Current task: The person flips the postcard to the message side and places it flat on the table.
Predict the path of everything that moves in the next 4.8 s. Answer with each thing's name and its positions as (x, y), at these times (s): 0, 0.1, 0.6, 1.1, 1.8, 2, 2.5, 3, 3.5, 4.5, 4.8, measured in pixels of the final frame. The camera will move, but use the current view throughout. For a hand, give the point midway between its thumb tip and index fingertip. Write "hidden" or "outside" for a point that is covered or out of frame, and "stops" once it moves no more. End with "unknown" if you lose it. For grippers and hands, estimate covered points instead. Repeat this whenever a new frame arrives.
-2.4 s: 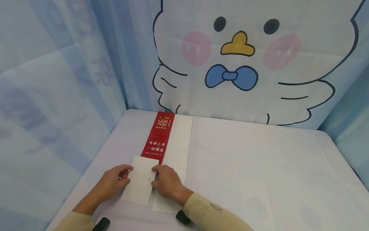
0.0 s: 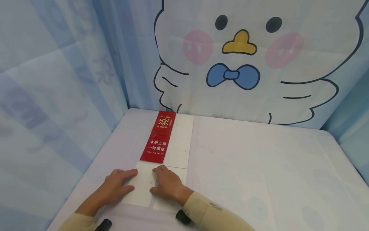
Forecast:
red postcard with white text lines: (156, 147) (156, 147) (156, 147) (156, 147) (156, 147) (155, 147) (156, 147) (156, 144) (157, 142) (151, 136) (152, 135)
left hand: (138, 179) (138, 180) (138, 178) (140, 159) (149, 148) (149, 150) (150, 152) (150, 151) (148, 148) (140, 134) (142, 135)
right hand: (154, 180) (154, 180) (154, 180) (163, 156) (163, 152) (163, 154) (163, 154) (163, 153) (165, 148) (165, 138) (164, 137)

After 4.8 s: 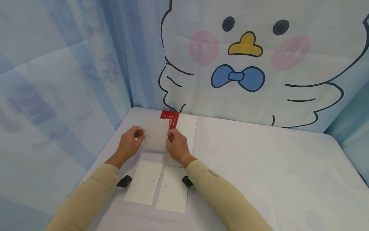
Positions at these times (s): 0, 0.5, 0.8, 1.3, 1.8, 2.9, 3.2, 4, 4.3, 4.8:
red postcard with white text lines: (156, 134) (157, 138) (157, 139) (159, 141) (159, 144) (158, 147) stops
left hand: (146, 133) (150, 135) (150, 136) (152, 138) (153, 141) (154, 144) stops
right hand: (168, 137) (169, 138) (168, 138) (169, 140) (169, 143) (168, 147) stops

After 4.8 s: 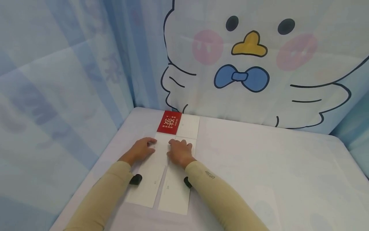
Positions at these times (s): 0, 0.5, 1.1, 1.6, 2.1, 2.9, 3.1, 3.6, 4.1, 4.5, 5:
red postcard with large gold character: (169, 123) (169, 123) (169, 123) (169, 123) (170, 121) (170, 121) (169, 121) (169, 120) (167, 119) (166, 116) (167, 113)
left hand: (157, 145) (157, 145) (154, 131) (161, 125) (165, 127) (166, 129) (166, 129) (166, 128) (161, 122) (160, 115) (161, 110)
right hand: (170, 148) (170, 148) (176, 133) (177, 128) (175, 129) (175, 132) (175, 131) (174, 129) (175, 123) (177, 115) (179, 113)

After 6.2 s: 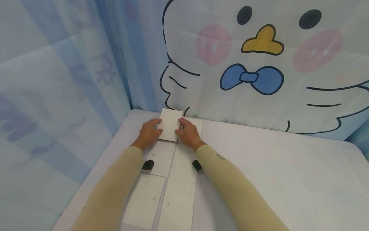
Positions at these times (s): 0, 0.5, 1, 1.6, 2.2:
left hand: (163, 124) (163, 126) (163, 128) (164, 132) (164, 133)

